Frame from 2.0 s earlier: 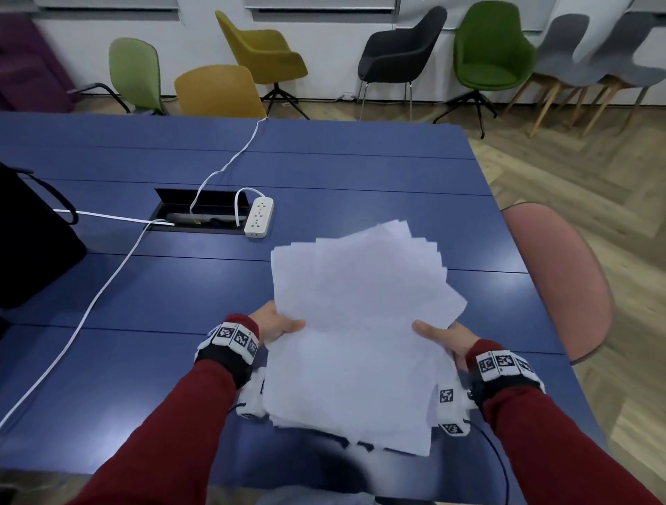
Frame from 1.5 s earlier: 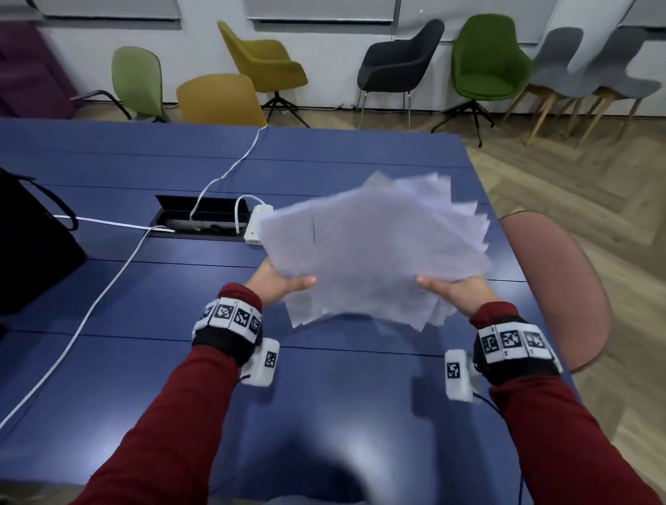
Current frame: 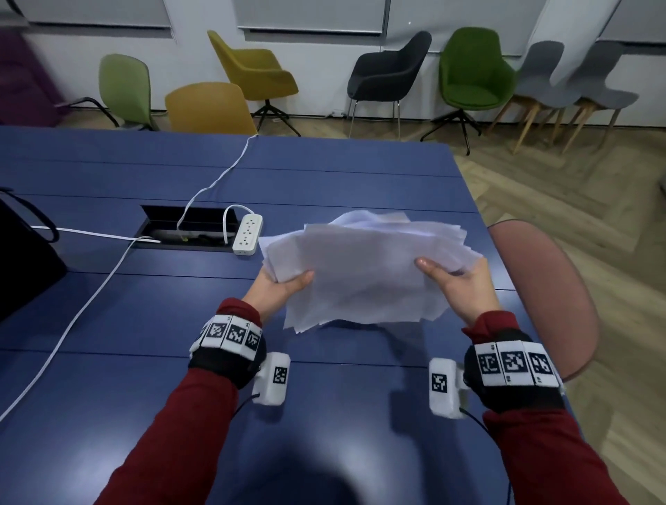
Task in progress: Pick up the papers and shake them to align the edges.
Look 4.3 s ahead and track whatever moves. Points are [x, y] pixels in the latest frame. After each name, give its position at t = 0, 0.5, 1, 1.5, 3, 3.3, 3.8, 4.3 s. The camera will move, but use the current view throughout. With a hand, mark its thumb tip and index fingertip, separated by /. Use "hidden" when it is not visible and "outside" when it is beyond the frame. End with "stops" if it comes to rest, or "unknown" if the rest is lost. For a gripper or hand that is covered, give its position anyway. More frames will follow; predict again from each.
stack of white papers: [366, 271] [364, 290] [358, 293] [353, 289] [329, 284] [299, 315] [320, 417] [348, 360]
white paper sheet: hidden hidden hidden hidden [428, 327] [423, 284] [351, 316] hidden
left hand: [311, 276]/[309, 258] [334, 269]/[328, 256] [308, 269]/[298, 263] [301, 266]/[292, 259] [260, 261]/[252, 259] [241, 298]/[231, 304] [282, 335]/[269, 346] [304, 335]/[296, 326]
right hand: [419, 263]/[422, 257] [402, 290]/[409, 277] [427, 317]/[428, 308] [440, 290]/[439, 292] [465, 297]/[460, 294] [506, 279]/[502, 273] [423, 339]/[424, 337] [391, 378]/[417, 343]

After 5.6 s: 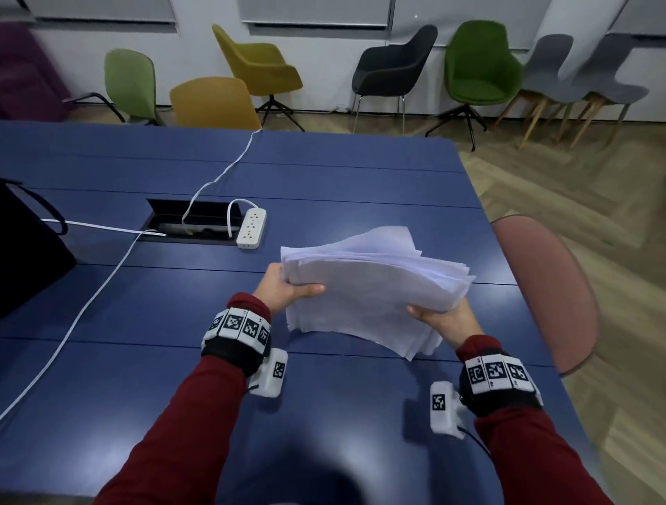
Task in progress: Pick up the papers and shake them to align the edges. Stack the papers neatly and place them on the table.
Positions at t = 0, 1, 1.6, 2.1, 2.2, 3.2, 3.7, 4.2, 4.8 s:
stack of white papers: [369, 292] [365, 292] [364, 291] [365, 290] [367, 289] [355, 293] [366, 285] [364, 286] [356, 282]
left hand: [321, 290]/[318, 269] [313, 262]/[313, 258] [310, 258]/[309, 254] [311, 260]/[310, 252] [310, 261]/[310, 253] [318, 267]/[320, 258] [314, 257]/[314, 248] [318, 258]/[317, 243] [315, 262]/[316, 249]
right hand: [408, 310]/[417, 286] [422, 321]/[423, 299] [450, 318]/[450, 317] [450, 279]/[452, 277] [461, 266]/[461, 265] [371, 230]/[361, 223] [446, 287]/[440, 289] [445, 204]/[435, 207] [413, 205]/[397, 189]

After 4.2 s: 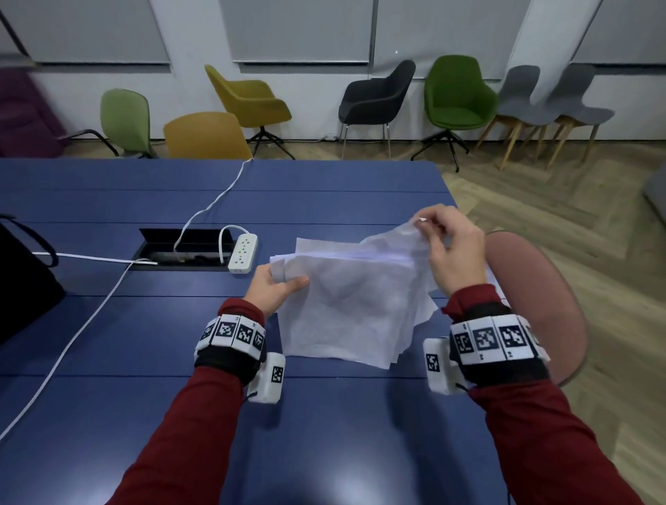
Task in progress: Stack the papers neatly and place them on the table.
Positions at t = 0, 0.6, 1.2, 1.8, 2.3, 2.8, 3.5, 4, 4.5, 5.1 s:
stack of white papers: [352, 304] [345, 301] [354, 305] [361, 307] [364, 307] [362, 308] [367, 319] [362, 317] [365, 285] [360, 301]
left hand: [306, 278]/[305, 264] [304, 283]/[304, 270] [307, 290]/[305, 280] [311, 291]/[310, 280] [319, 293]/[313, 280] [314, 294]/[312, 285] [321, 312]/[318, 295] [318, 296]/[312, 288] [313, 291]/[312, 275] [333, 310]/[329, 295]
right hand: [424, 222]/[415, 225] [393, 223]/[378, 209] [429, 299]/[426, 300] [433, 298]/[427, 281] [440, 303]/[435, 302] [447, 305]/[448, 305] [441, 302]/[444, 306] [411, 328]/[416, 287] [403, 307]/[407, 289] [389, 306]/[398, 305]

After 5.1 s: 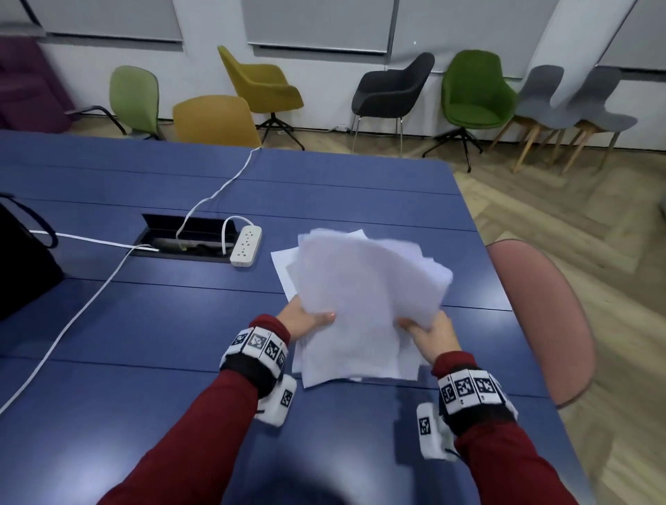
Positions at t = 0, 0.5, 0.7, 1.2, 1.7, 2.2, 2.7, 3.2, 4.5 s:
stack of white papers: [364, 307] [392, 323] [398, 335] [386, 372] [347, 387] [355, 366] [370, 293] [373, 308] [369, 303]
white paper sheet: [286, 266] [286, 266] [286, 266] [313, 357] hidden hidden hidden hidden hidden
left hand: [336, 316]/[332, 298] [309, 349]/[307, 319] [307, 353]/[301, 326] [291, 374]/[282, 343] [308, 377]/[289, 371] [316, 381]/[315, 362] [319, 309]/[320, 292] [338, 311]/[332, 288] [320, 247]/[316, 244]
right hand: [394, 315]/[403, 313] [429, 320]/[429, 322] [433, 333]/[432, 331] [430, 370]/[433, 370] [383, 382]/[387, 379] [385, 375]/[395, 352] [418, 298]/[421, 303] [400, 317]/[407, 297] [428, 265]/[427, 274]

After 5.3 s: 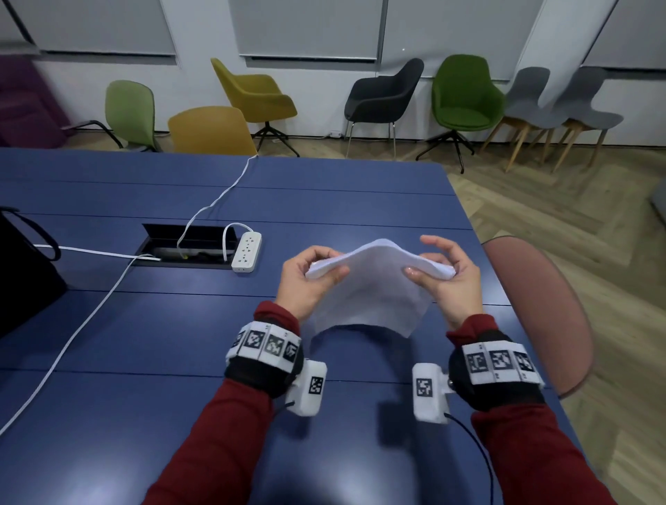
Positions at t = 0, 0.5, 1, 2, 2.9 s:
stack of white papers: [375, 286] [375, 286] [367, 275] [372, 298] [370, 320]
left hand: [346, 271]/[340, 260] [347, 277]/[344, 255] [328, 274]/[332, 274] [319, 312]/[325, 305] [328, 328]/[326, 314]
right hand: [407, 271]/[420, 242] [412, 266]/[411, 264] [400, 271]/[401, 267] [396, 297]/[404, 293] [401, 327]/[403, 321]

